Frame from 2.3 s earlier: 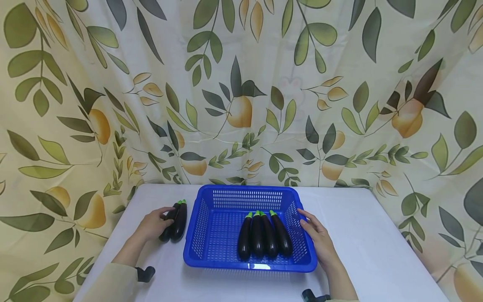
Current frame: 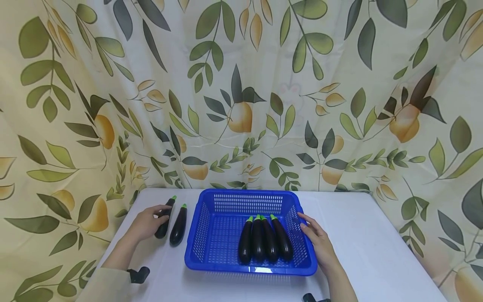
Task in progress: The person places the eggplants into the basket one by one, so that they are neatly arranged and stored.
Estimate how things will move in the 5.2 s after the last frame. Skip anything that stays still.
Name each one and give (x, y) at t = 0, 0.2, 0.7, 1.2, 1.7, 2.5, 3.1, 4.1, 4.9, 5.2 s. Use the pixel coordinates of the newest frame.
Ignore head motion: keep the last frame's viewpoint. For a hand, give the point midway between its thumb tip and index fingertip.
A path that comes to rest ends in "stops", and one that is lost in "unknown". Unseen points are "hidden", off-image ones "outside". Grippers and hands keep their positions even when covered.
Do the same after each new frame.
dark purple eggplant with green stem: (165, 218) (166, 217) (173, 214) (179, 212) (187, 211) (198, 213) (208, 217) (218, 221) (225, 227) (228, 229)
left hand: (178, 212) (181, 211) (188, 207) (194, 205) (200, 205) (213, 208) (222, 213) (232, 218) (240, 226) (242, 230)

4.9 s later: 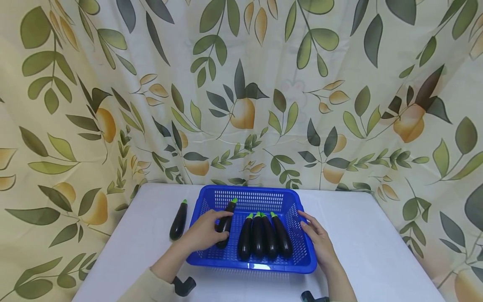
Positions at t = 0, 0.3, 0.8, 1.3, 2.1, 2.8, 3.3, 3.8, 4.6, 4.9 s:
dark purple eggplant with green stem: (226, 224) (228, 225) (231, 228) (232, 231) (234, 235) stops
left hand: (240, 223) (243, 227) (245, 230) (246, 232) (247, 234) (247, 236) (248, 235) (247, 232) (240, 220) (235, 216)

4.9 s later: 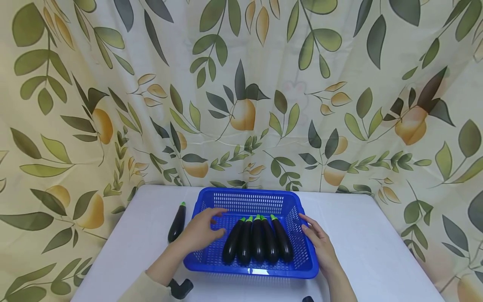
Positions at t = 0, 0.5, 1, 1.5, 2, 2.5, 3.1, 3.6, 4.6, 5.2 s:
left hand: (235, 219) (228, 216) (218, 212) (205, 209) (196, 210) (190, 212) (189, 215) stops

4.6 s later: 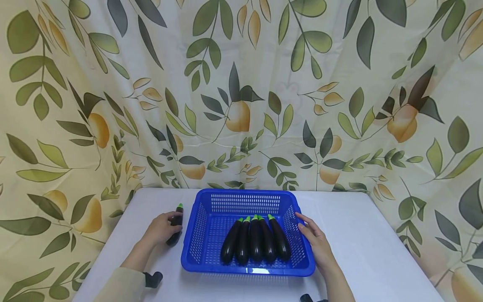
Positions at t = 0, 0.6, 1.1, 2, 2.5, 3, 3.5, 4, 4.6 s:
dark purple eggplant with green stem: (175, 226) (175, 224) (176, 221) (180, 218) (184, 217) (188, 216) (195, 216) (201, 217) (209, 219)
left hand: (190, 220) (189, 219) (190, 217) (196, 214) (199, 213) (204, 212) (211, 213) (218, 214) (225, 215)

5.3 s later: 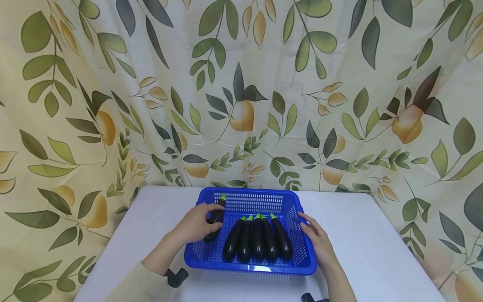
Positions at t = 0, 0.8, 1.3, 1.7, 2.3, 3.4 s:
dark purple eggplant with green stem: (216, 219) (220, 224) (221, 227) (221, 230) (221, 234) hidden
left hand: (232, 217) (236, 222) (236, 227) (235, 231) (236, 233) unknown

